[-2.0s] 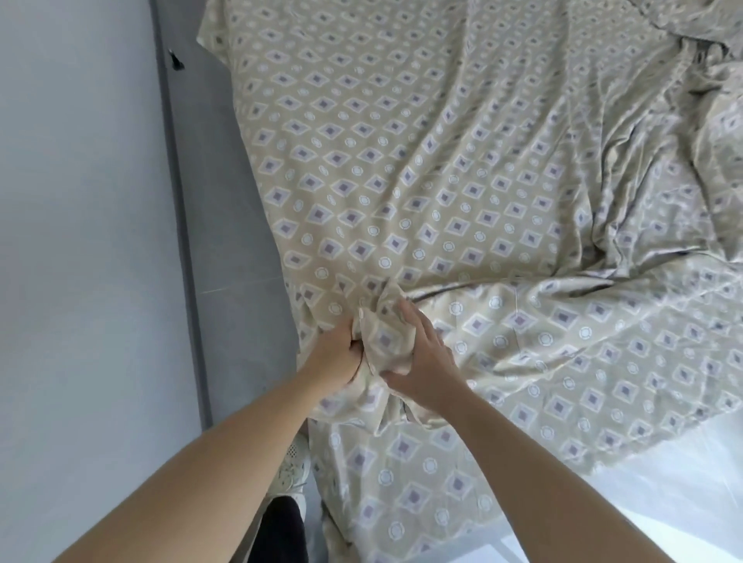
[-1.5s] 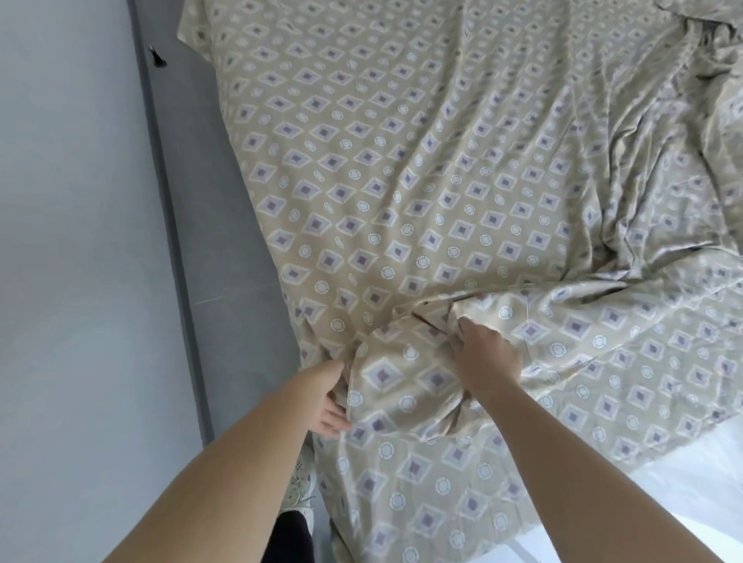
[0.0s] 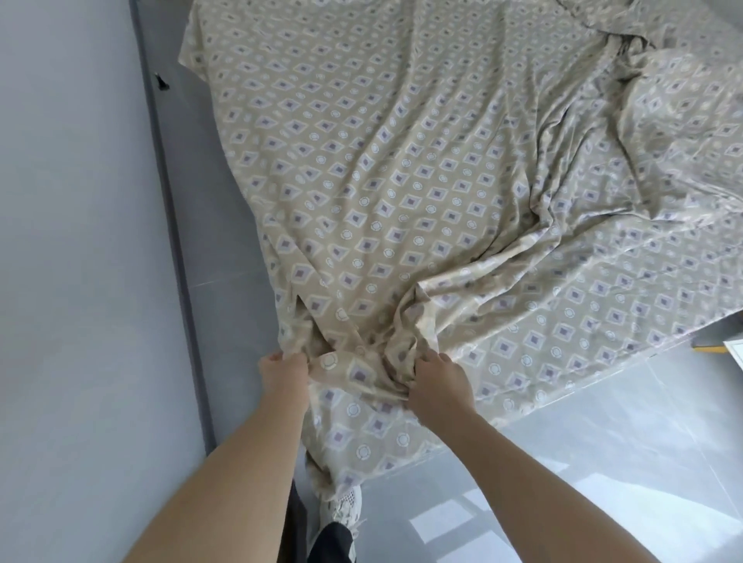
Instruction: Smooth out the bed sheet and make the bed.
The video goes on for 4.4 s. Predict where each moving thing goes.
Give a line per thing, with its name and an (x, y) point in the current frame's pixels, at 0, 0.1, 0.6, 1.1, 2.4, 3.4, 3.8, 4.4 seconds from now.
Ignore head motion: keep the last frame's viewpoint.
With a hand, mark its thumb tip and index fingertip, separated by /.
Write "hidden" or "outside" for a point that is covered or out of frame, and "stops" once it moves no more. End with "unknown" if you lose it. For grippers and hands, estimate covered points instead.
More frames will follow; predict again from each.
beige diamond-patterned bed sheet: (453, 168) (449, 174) (406, 213) (420, 216) (472, 259) (407, 281) (375, 302) (369, 301)
left hand: (303, 354)/(300, 353) (284, 369)/(285, 367) (179, 469)/(192, 456) (287, 482)/(278, 431) (365, 519)/(363, 504) (317, 474)/(308, 451) outside/(262, 553) (281, 403)/(271, 393)
right hand: (425, 384)/(417, 370) (414, 408)/(402, 387) (352, 487)/(350, 480) (330, 497)/(329, 463) (460, 496)/(453, 492) (310, 419)/(293, 406) (307, 424)/(296, 414) (306, 386)/(292, 366)

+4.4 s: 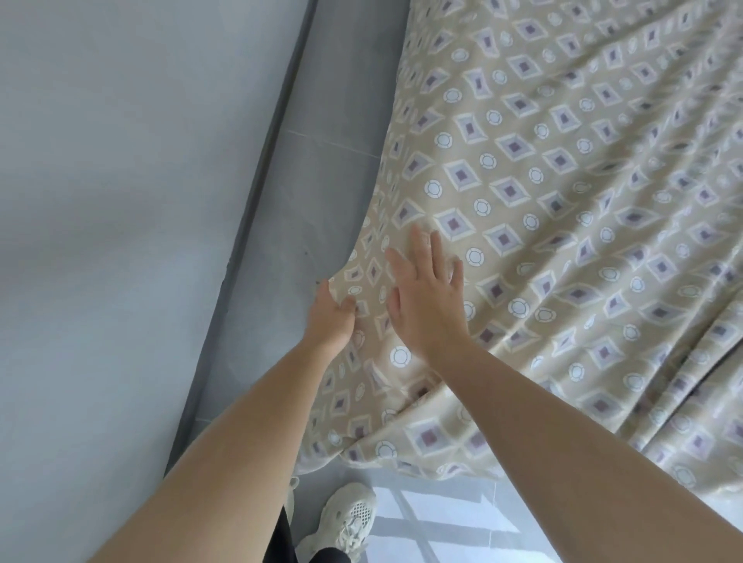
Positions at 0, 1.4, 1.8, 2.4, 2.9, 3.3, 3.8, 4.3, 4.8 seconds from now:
beige diamond-patterned bed sheet: (557, 221) (737, 176) outside outside outside outside outside outside outside
left hand: (346, 293)/(337, 275) (431, 309)/(438, 291) (614, 496)/(609, 477) (708, 559)/(692, 558) outside outside (682, 439)/(650, 396) (729, 452)/(699, 432) (739, 458)/(741, 446)
right hand: (400, 287)/(393, 252) (530, 388)/(526, 335) (697, 511)/(674, 447) outside outside outside outside/(737, 376) outside outside

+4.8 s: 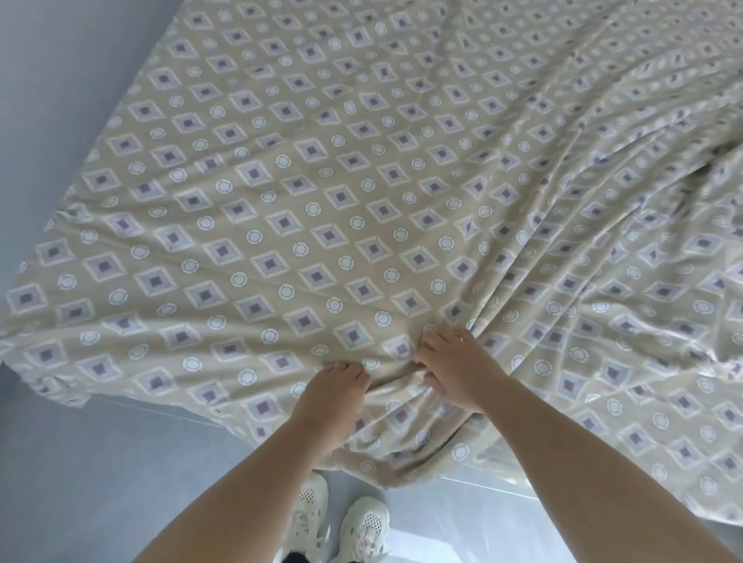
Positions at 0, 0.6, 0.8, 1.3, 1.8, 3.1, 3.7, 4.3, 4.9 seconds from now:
beige diamond-patterned bed sheet: (406, 209) (421, 218) (446, 226) (531, 271) (568, 289) (694, 304) (706, 282) (731, 290) outside
left hand: (356, 394)/(365, 385) (406, 416)/(392, 409) (472, 440)/(458, 405) (518, 444)/(509, 436) (547, 482)/(541, 467) (680, 456)/(689, 436) (668, 372)/(663, 360) outside outside
right hand: (426, 368)/(417, 355) (485, 389)/(457, 354) (538, 393)/(505, 357) (582, 426)/(566, 425) (616, 464)/(599, 426) outside outside outside outside

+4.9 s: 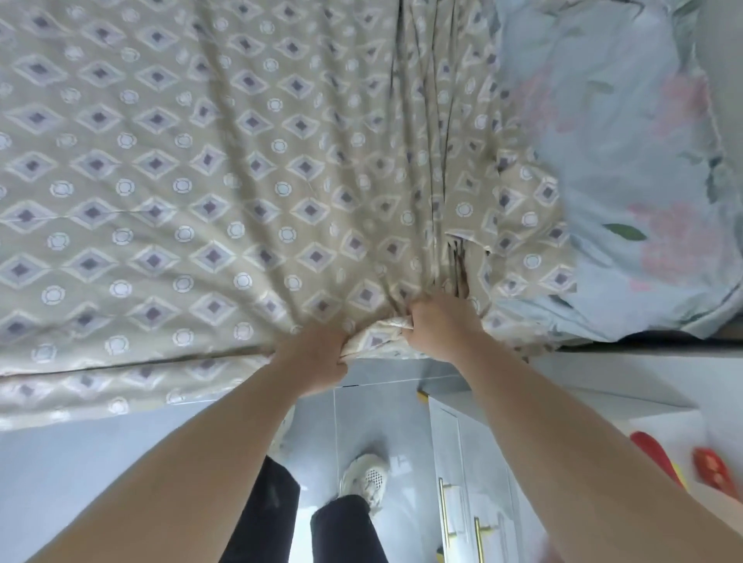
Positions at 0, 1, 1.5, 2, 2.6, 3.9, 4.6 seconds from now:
beige diamond-patterned bed sheet: (267, 180) (342, 149) (373, 133) (414, 154) (472, 137) (310, 176) (340, 202)
left hand: (337, 358)/(341, 347) (403, 311)/(412, 306) (463, 238)/(485, 224) (535, 325)/(538, 334) (626, 274)/(618, 295) (331, 293)/(330, 306) (347, 313)/(331, 330)
right hand: (408, 322)/(414, 316) (520, 294)/(511, 276) (554, 239)/(554, 241) (674, 262)/(675, 274) (722, 312)/outside (502, 355)/(500, 343) (517, 337)/(519, 333)

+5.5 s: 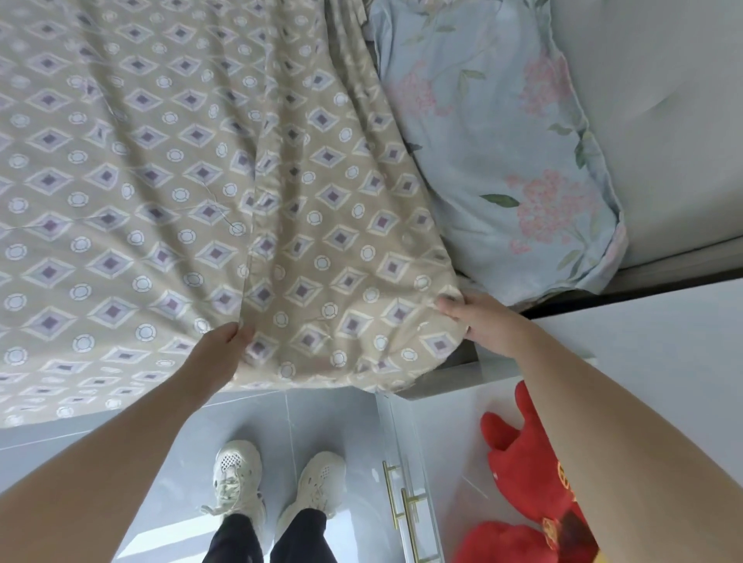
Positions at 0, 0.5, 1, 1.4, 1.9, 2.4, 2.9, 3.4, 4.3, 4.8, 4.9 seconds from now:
beige diamond-patterned bed sheet: (215, 197) (207, 210) (132, 228) (107, 248) (133, 226) (161, 152) (197, 139) (216, 159) (205, 173) (203, 184) (210, 188)
left hand: (251, 325)/(252, 347) (263, 368)/(264, 381) (205, 423)/(204, 434) (143, 434)/(149, 457) (171, 446)/(163, 457) (237, 340)/(242, 328) (223, 218)/(214, 220) (240, 238)/(238, 258) (210, 256)/(213, 270) (206, 252)/(209, 270) (196, 251)/(196, 275)
right hand: (430, 301)/(429, 306) (414, 388)/(416, 372) (442, 472)/(449, 471) (553, 473)/(566, 508) (538, 474)/(531, 444) (452, 312)/(438, 300) (410, 222)/(410, 231) (442, 223)/(432, 234) (399, 273)/(390, 273) (396, 285)/(387, 284) (418, 261)/(400, 260)

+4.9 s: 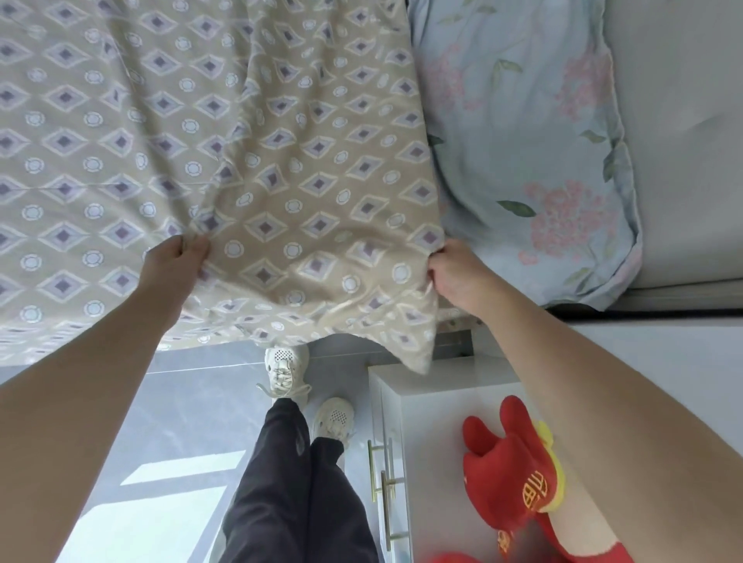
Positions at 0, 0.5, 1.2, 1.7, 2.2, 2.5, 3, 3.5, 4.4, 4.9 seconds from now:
beige diamond-patterned bed sheet: (221, 174) (222, 167) (233, 124) (229, 92) (239, 32) (239, 8) (272, 19) (278, 42) (246, 103) (224, 146)
left hand: (204, 234)/(202, 257) (228, 265)/(227, 278) (228, 187)/(233, 202) (236, 136)/(234, 148) (245, 58)/(253, 59) (229, 14)/(237, 20) (272, 39)/(273, 47) (280, 56)/(276, 74) (259, 202)/(265, 212) (220, 271)/(226, 274)
right hand: (422, 266)/(405, 263) (473, 286)/(471, 295) (437, 202)/(433, 214) (424, 158)/(423, 165) (401, 75)/(401, 100) (394, 45)/(389, 55) (454, 30)/(452, 44) (436, 67)/(437, 81) (412, 239)/(415, 252) (421, 296)/(422, 296)

